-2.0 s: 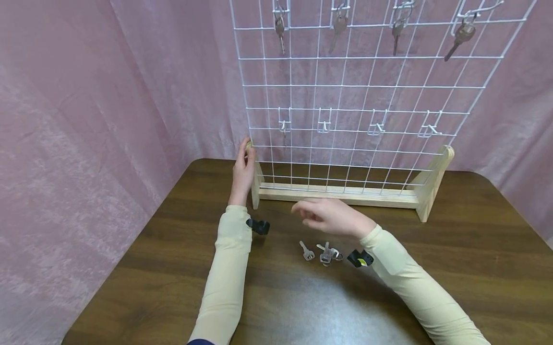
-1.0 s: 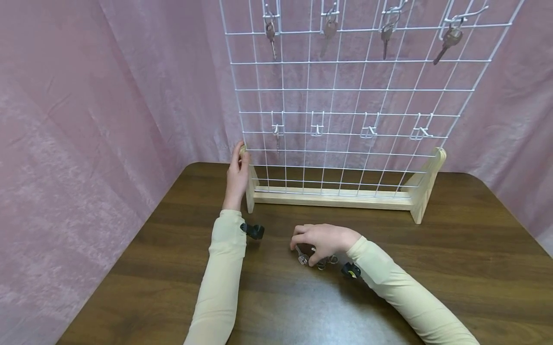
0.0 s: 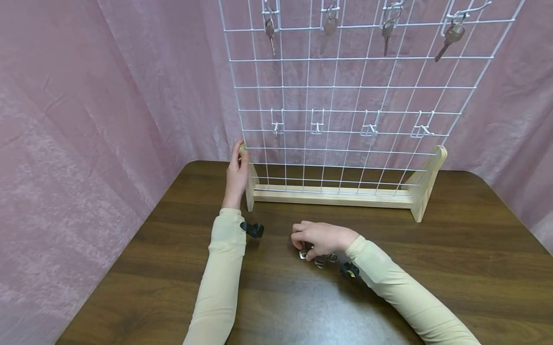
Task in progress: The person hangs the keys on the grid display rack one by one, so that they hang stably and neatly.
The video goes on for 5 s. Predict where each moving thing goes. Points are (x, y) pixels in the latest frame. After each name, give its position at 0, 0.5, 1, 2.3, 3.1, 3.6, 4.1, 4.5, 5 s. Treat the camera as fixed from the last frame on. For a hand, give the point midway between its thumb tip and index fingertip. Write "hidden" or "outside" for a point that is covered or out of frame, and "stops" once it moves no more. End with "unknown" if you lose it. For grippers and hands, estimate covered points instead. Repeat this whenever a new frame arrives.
silver key with ring: (303, 253) (305, 253) (306, 249) (321, 207) (327, 196) (330, 193) (330, 190) (330, 177) (321, 158)
right hand: (301, 255) (301, 255) (302, 250) (315, 202) (326, 188) (329, 183) (330, 178) (330, 167) (321, 147)

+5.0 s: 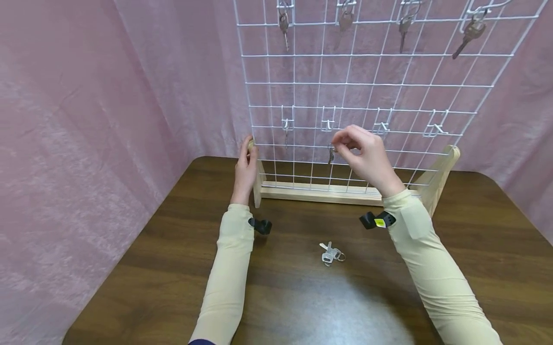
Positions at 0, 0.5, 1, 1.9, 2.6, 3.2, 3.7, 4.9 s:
silver key with ring: (331, 155) (328, 144) (329, 141) stops
silver key with ring: (327, 254) (327, 254) (327, 254) (327, 254) (327, 254) (327, 254) (327, 255) (343, 228)
right hand: (332, 144) (332, 129) (332, 129) (329, 176) (321, 206) (322, 233) (330, 246) (344, 222)

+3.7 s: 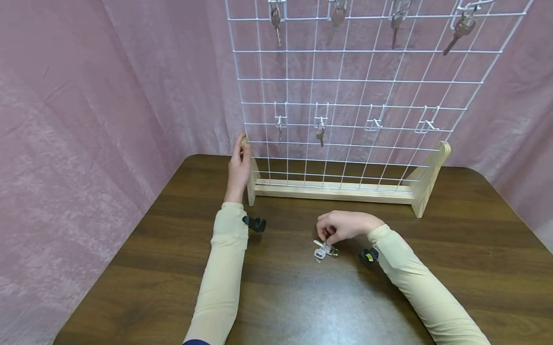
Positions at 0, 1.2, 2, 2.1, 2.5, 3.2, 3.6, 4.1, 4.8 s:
silver key with ring: (321, 251) (337, 224) (342, 227) (342, 227) (349, 228) (352, 227) (355, 230) (357, 207) (364, 191)
right hand: (324, 242) (338, 218) (343, 224) (344, 224) (349, 224) (347, 232) (352, 232) (351, 210) (360, 181)

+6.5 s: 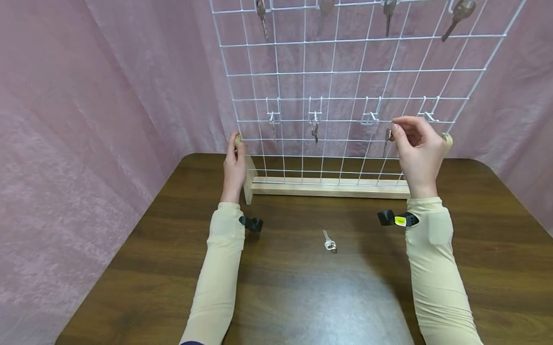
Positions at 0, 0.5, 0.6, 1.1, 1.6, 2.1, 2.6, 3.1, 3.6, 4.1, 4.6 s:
silver key with ring: (387, 139) (382, 136) (380, 136) (374, 136) (372, 134) (370, 130) stops
right hand: (391, 123) (388, 119) (388, 119) (381, 117) (375, 121) (373, 122) (371, 122) (380, 120) (366, 128) (323, 165) (314, 198)

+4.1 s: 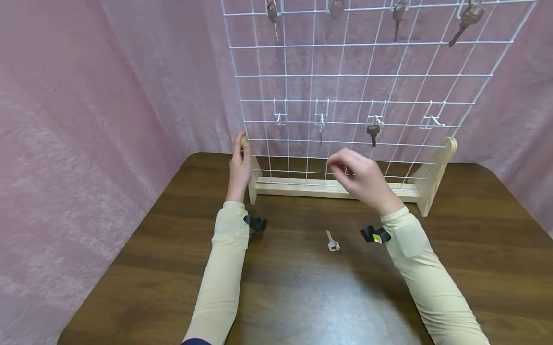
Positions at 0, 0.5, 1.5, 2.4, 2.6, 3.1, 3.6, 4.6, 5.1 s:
silver key with ring: (332, 242) (332, 242) (333, 246) (335, 224) (341, 225) (362, 198) (378, 187) (412, 171) (424, 158)
right hand: (328, 167) (318, 199) (333, 246) (334, 225) (340, 217) (360, 193) (381, 179) (414, 156) (429, 147)

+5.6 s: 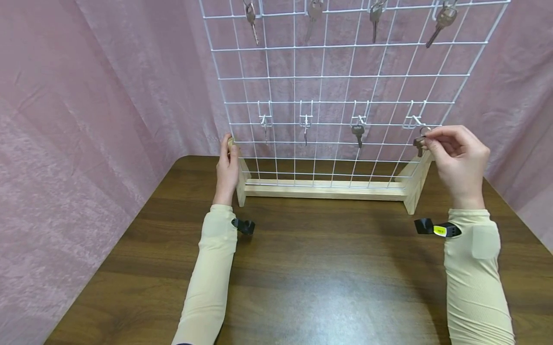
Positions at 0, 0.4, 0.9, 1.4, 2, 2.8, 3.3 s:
silver key with ring: (419, 146) (419, 142) (417, 138) (413, 137) (411, 133) stops
right hand: (423, 136) (426, 132) (423, 132) (419, 129) (412, 122) (416, 131) (408, 142)

